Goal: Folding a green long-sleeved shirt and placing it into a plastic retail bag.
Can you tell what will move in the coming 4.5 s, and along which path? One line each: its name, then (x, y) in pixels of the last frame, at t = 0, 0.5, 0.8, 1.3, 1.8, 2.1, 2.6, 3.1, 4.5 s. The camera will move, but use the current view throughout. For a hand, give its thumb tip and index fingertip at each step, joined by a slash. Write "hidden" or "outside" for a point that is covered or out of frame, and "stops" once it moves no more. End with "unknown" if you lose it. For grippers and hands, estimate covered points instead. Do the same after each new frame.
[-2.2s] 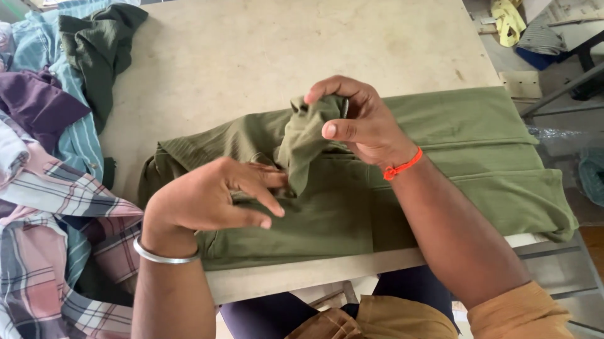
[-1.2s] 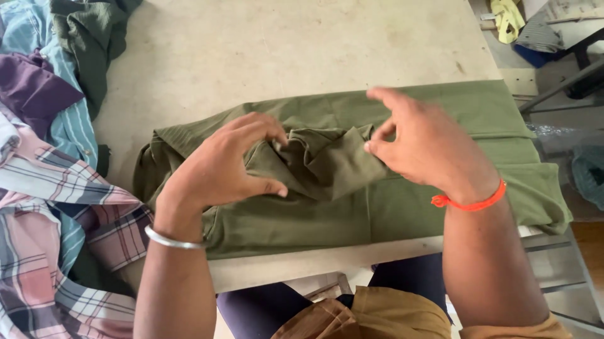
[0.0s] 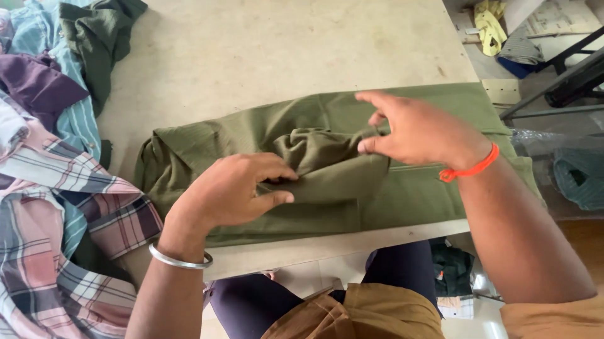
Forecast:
olive green button-up shirt: (340, 165) (347, 162) (345, 165) (356, 139) (362, 131) (360, 127) (358, 140) (362, 133) (351, 189)
left hand: (286, 188)/(291, 171) (289, 175)/(249, 136) (304, 199)/(259, 160) (300, 141)/(275, 94) (289, 102)/(275, 57) (265, 82)/(225, 57) (283, 82)/(255, 41) (433, 267)/(468, 248) (319, 338)/outside
right hand: (365, 143)/(363, 93) (318, 198)/(308, 158) (377, 176)/(364, 129) (506, 138)/(505, 118) (510, 174)/(518, 162) (522, 171)/(524, 155) (536, 207)/(543, 204) (557, 217)/(570, 205) outside

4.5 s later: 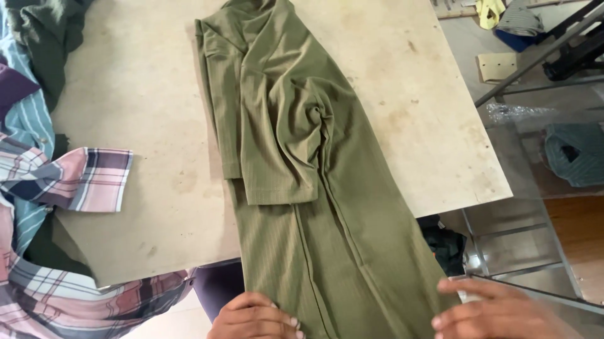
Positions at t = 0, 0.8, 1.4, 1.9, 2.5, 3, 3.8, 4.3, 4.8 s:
olive green button-up shirt: (307, 174) (287, 135) (286, 134) (287, 134) (287, 130) (285, 131) (289, 134) (282, 131) (282, 132)
left hand: (274, 325)/(285, 325) (239, 169)/(237, 167) (215, 172)/(193, 153) (222, 151)/(228, 145) (263, 137)/(246, 99) (251, 145)/(237, 119) (237, 136)/(230, 124) (256, 132)/(235, 94) (293, 159)/(276, 111)
right hand: outside/(458, 334) (336, 114)/(323, 103) (342, 137)/(312, 100) (342, 146)/(315, 138) (298, 91)/(308, 90) (300, 134)/(286, 109) (352, 100)/(346, 72) (332, 98)/(338, 61) (291, 151)/(286, 106)

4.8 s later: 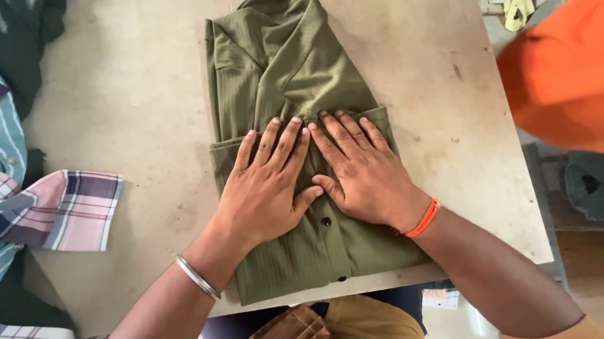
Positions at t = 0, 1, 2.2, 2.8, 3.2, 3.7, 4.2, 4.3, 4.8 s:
olive green button-up shirt: (307, 155) (311, 162) (306, 163) (308, 160) (312, 167) (316, 211) (322, 249) (322, 229) (311, 172)
left hand: (316, 187)/(301, 130) (305, 295)/(286, 243) (277, 299)/(252, 259) (275, 301)/(258, 264) (264, 303)/(260, 276) outside/(248, 334) outside/(225, 329) (214, 256)/(217, 235) (217, 124)/(216, 116)
right hand: (314, 178)/(313, 125) (373, 289)/(375, 235) (373, 283)/(378, 241) (380, 282)/(380, 244) (394, 282)/(399, 253) (431, 322)/(434, 318) (502, 278)/(498, 263) (460, 199)/(455, 182) (358, 90)/(356, 86)

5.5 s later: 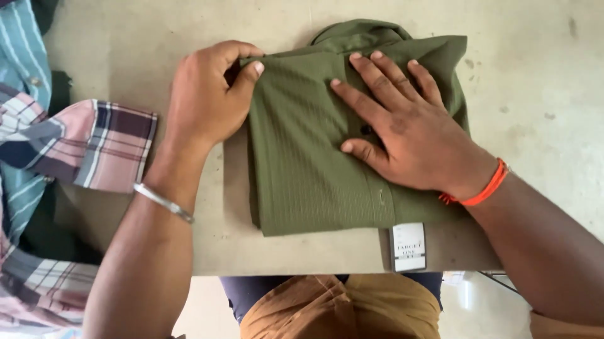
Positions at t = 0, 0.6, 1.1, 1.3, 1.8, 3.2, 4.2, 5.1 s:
olive green button-up shirt: (349, 134) (345, 132) (346, 134) (343, 132) (344, 130) (348, 130) (449, 77) (463, 82)
left hand: (257, 63)/(256, 53) (252, 56)/(244, 28) (338, 126)/(316, 66) (338, 127)/(318, 69) (337, 128)/(328, 65) (282, 81)/(267, 36) (263, 60)/(252, 27) (273, 72)/(261, 31)
right hand: (343, 145)/(338, 79) (318, 153)/(318, 89) (369, 99)/(377, 41) (360, 104)/(374, 45) (360, 105)/(373, 51) (368, 224)/(348, 174) (521, 22)/(500, 9) (537, 133)/(521, 110)

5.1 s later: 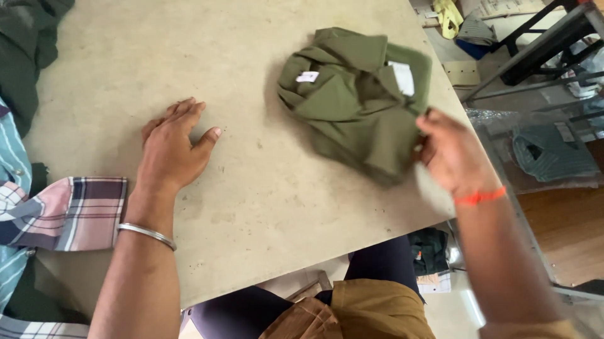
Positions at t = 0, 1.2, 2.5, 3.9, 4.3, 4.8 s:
olive green button-up shirt: (359, 102) (307, 114) (294, 109) (309, 162) (310, 154) (308, 141)
left hand: (217, 129)/(202, 103) (234, 129)/(220, 101) (233, 102)/(229, 97) (301, 176)/(284, 131) (296, 107)/(283, 70) (288, 107)/(275, 78)
right hand: (418, 121)/(405, 110) (319, 78)/(310, 42) (334, 71)/(348, 42) (308, 151)/(311, 109) (306, 104)/(306, 65) (299, 106)/(294, 73)

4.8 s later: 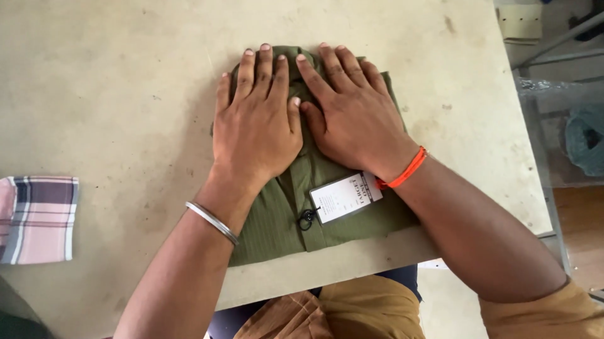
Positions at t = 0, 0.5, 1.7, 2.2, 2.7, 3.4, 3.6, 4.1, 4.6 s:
olive green button-up shirt: (310, 158) (322, 194) stops
clear plastic retail bag: hidden hidden (218, 263) hidden hidden (308, 286) (305, 279) (293, 280) (283, 252)
left hand: (292, 101)/(280, 59) (222, 211)/(194, 161) (198, 280)/(197, 264) unknown
right hand: (306, 103)/(305, 56) (343, 87)/(345, 40) (351, 81)/(357, 57) (532, 313)/(509, 283) outside/(378, 333) (385, 301)/(368, 292) (389, 307)/(370, 296) (381, 308)/(356, 296) (357, 272)/(340, 263)

